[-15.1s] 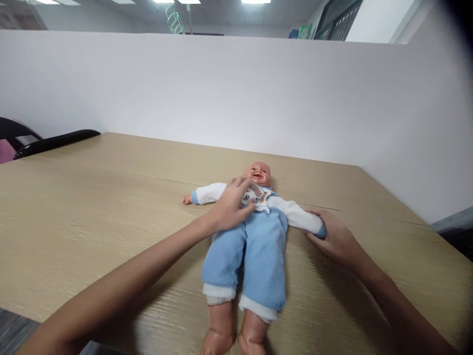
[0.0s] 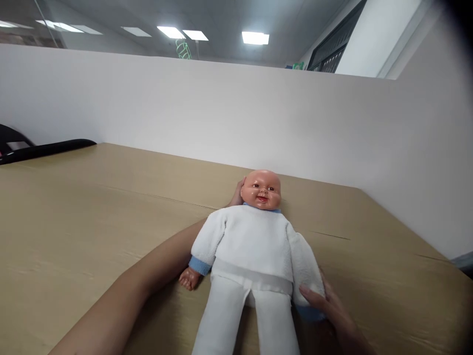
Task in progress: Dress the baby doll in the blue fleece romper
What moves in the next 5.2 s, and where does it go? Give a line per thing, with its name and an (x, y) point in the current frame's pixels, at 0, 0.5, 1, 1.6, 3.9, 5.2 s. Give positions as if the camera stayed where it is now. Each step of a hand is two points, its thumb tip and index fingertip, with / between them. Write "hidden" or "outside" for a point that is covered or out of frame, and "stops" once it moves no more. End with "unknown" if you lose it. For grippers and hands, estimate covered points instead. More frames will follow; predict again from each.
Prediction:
baby doll in white clothes: (253, 261) (251, 249) (250, 244) (250, 244) (251, 239) (251, 239)
right hand: (301, 278)/(298, 257) (293, 273)/(304, 247) (291, 283)/(304, 249) (289, 282)/(300, 251) outside unknown

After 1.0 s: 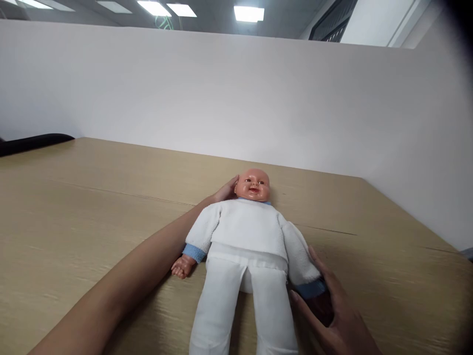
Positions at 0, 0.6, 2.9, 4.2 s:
right hand: (296, 292)/(309, 251) (294, 291)/(304, 253) outside unknown

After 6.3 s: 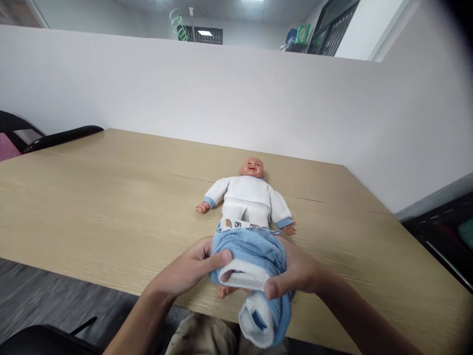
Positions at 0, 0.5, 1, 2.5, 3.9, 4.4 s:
blue fleece romper: (251, 261) (243, 258) (244, 226) (239, 245) (253, 250) (253, 251)
left hand: (235, 253)/(228, 277) (237, 259)/(233, 250) (231, 223)/(233, 215) (218, 238)/(222, 220) (262, 241)/(260, 236) (257, 249)/(258, 249)
right hand: (265, 298)/(229, 255) (246, 257)/(245, 250) (248, 223)/(251, 224) (247, 250)/(246, 233) (276, 255)/(267, 234) (274, 255)/(257, 242)

